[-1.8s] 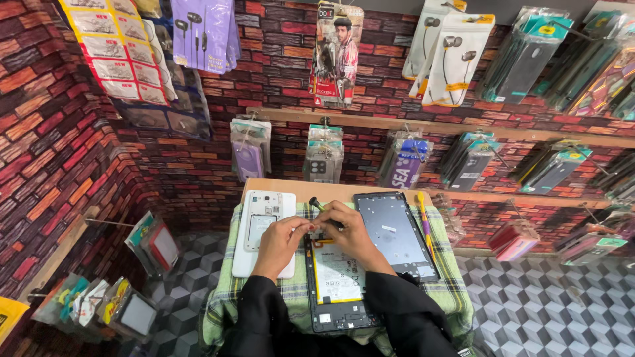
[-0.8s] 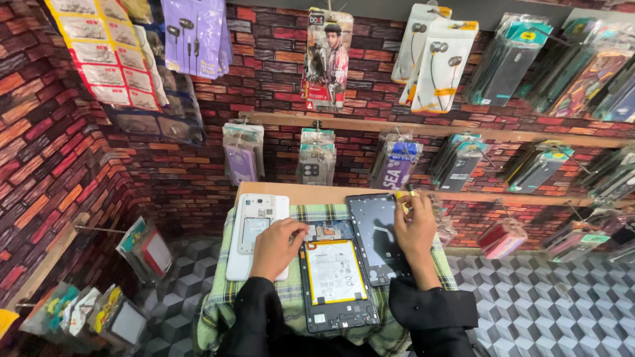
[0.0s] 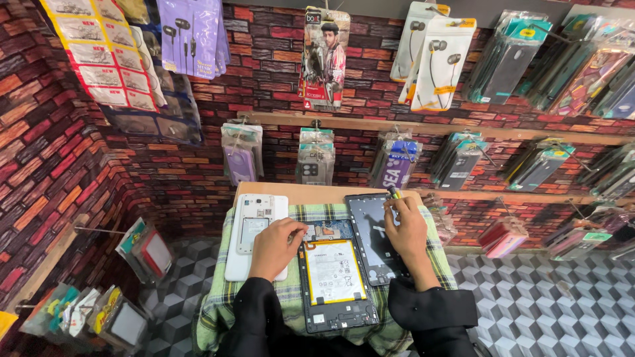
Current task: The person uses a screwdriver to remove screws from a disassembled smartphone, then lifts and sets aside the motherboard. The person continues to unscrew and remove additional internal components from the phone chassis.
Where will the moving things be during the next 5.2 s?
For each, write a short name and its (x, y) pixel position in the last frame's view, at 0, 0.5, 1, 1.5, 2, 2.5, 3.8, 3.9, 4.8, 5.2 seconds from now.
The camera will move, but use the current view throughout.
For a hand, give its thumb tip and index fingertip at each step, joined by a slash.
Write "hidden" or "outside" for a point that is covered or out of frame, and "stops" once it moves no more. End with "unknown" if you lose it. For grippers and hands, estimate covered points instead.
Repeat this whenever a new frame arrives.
black and yellow-green precision screwdriver: (396, 201) (399, 200) (366, 182) (318, 196) (313, 203) (308, 204) stops
left hand: (303, 232)/(304, 231) (302, 233)/(304, 231) (299, 232)/(302, 223) (289, 230)/(297, 213) (284, 227)/(292, 209) (285, 226)/(285, 196) (288, 227)/(288, 199) (288, 227)/(288, 198) (289, 228)/(290, 202) (288, 230)/(290, 203)
right hand: (387, 210)/(387, 204) (400, 206)/(393, 198) (352, 194)/(380, 166) (312, 193)/(332, 176) (306, 207)/(320, 185) (301, 209)/(313, 187) (295, 209)/(311, 187) (293, 210)/(308, 189) (301, 210)/(312, 191) (307, 210)/(315, 191)

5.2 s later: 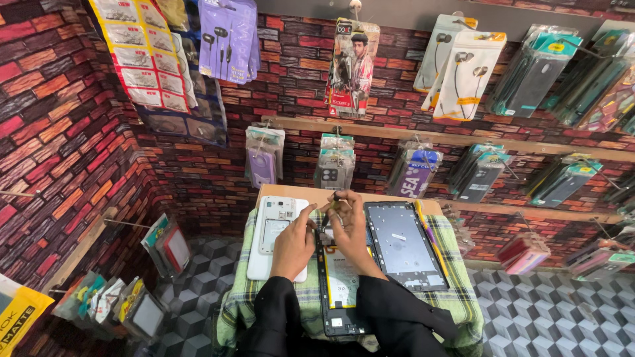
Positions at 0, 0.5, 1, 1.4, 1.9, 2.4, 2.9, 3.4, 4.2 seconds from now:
black and yellow-green precision screwdriver: (328, 210) (333, 210) (334, 210) (332, 209) (329, 207) (330, 208) (336, 207) (346, 207) (332, 212)
right hand: (329, 214)/(338, 195) (327, 211)/(341, 193) (330, 214)/(340, 191) (324, 214)/(336, 192) (328, 214)/(337, 190) (329, 215)/(338, 190) (336, 212)/(350, 187) (343, 210)/(357, 185) (330, 219)/(339, 196)

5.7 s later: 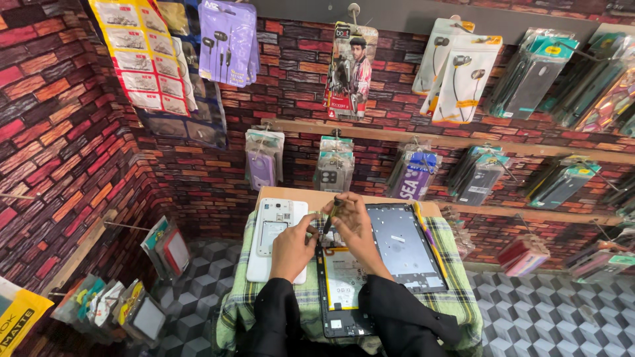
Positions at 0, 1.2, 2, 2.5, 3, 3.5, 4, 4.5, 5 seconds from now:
black and yellow-green precision screwdriver: (331, 215) (334, 215) (336, 213) (335, 213) (335, 213) (341, 213) (345, 211) (343, 212) (349, 210)
left hand: (316, 237)/(318, 216) (317, 236)/(318, 216) (315, 235)/(317, 216) (315, 235)/(319, 217) (315, 235)/(319, 217) (316, 238)/(321, 219) (321, 241)/(322, 219) (322, 241)/(326, 225) (320, 240)/(323, 238)
right hand: (331, 219)/(338, 197) (333, 220)/(341, 195) (336, 218)/(344, 193) (334, 218)/(343, 194) (334, 216)/(344, 197) (341, 213)/(352, 194) (349, 209)/(364, 191) (344, 211)/(358, 192) (351, 209)/(366, 190)

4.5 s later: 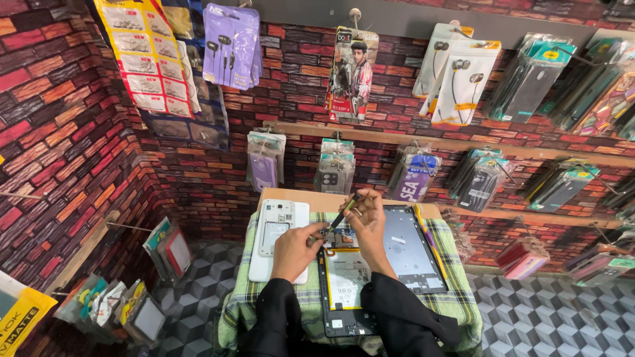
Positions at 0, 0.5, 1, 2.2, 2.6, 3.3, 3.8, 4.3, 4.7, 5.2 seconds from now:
black and yellow-green precision screwdriver: (343, 213) (349, 211) (347, 212) (350, 210) (434, 228) (458, 244) (443, 241) (440, 241) stops
left hand: (323, 241)/(327, 226) (321, 241)/(324, 238) (325, 240)/(324, 236) (324, 241)/(324, 238) (324, 238)/(324, 236) (385, 247)/(393, 218) (336, 263)/(337, 246) (314, 244)/(329, 221) (320, 246)/(336, 217) (320, 247)/(327, 210)
right hand: (345, 212)/(359, 193) (351, 210)/(366, 191) (349, 211)/(363, 193) (354, 208)/(371, 191) (445, 229)/(471, 225) (460, 245)/(491, 247) (443, 243)/(467, 238) (440, 243)/(465, 237) stops

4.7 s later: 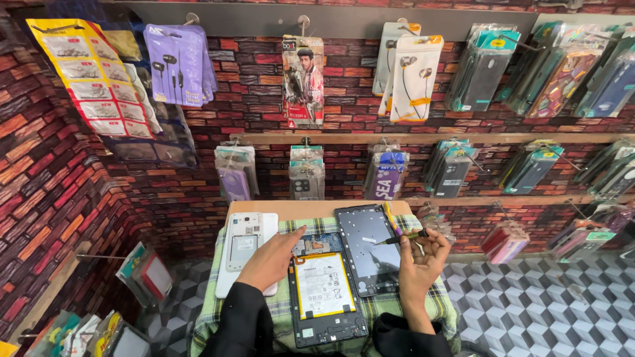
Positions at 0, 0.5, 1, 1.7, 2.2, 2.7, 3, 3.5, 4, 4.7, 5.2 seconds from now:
black and yellow-green precision screwdriver: (403, 237) (403, 238) (403, 238) (401, 237) (402, 237) (398, 237) (364, 250) (345, 266) (339, 267) (336, 268) (345, 264)
left hand: (290, 255)/(303, 224) (290, 256)/(293, 218) (288, 256)/(292, 216) (285, 245)/(295, 216) (281, 257)/(294, 215) (285, 252)/(296, 222) (288, 253)/(295, 237) (292, 253)/(294, 240) (293, 254)/(295, 241) (290, 253)/(295, 232) (298, 254)/(299, 236)
right hand: (405, 239)/(428, 231) (404, 240)/(427, 230) (403, 240)/(426, 230) (403, 240)/(425, 230) (402, 240)/(424, 230) (400, 240)/(425, 230) (366, 251)/(372, 249) (346, 270)/(348, 260) (344, 276)/(342, 265) (341, 272)/(340, 264) (346, 265)/(343, 258)

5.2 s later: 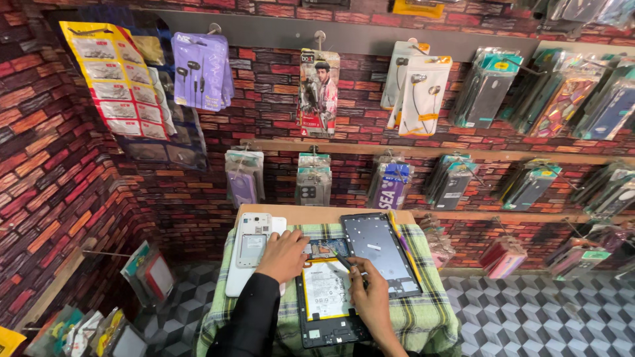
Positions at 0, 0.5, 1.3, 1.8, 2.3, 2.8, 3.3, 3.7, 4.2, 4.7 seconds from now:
black and yellow-green precision screwdriver: (351, 268) (352, 264) (348, 270) (329, 226) (324, 219) (323, 219) (320, 219) (318, 218) (317, 217) (312, 217)
left hand: (304, 257)/(306, 239) (305, 256)/(306, 242) (299, 260)/(305, 244) (297, 247)/(302, 242) (292, 245)/(299, 235) stops
right hand: (352, 268)/(349, 261) (352, 267)/(349, 260) (347, 268)/(343, 262) (329, 221)/(326, 221) (323, 216)/(323, 215) (323, 214)/(324, 213) (320, 215)/(322, 214) (316, 215)/(319, 213) (311, 218)/(317, 215) (305, 227)/(314, 202)

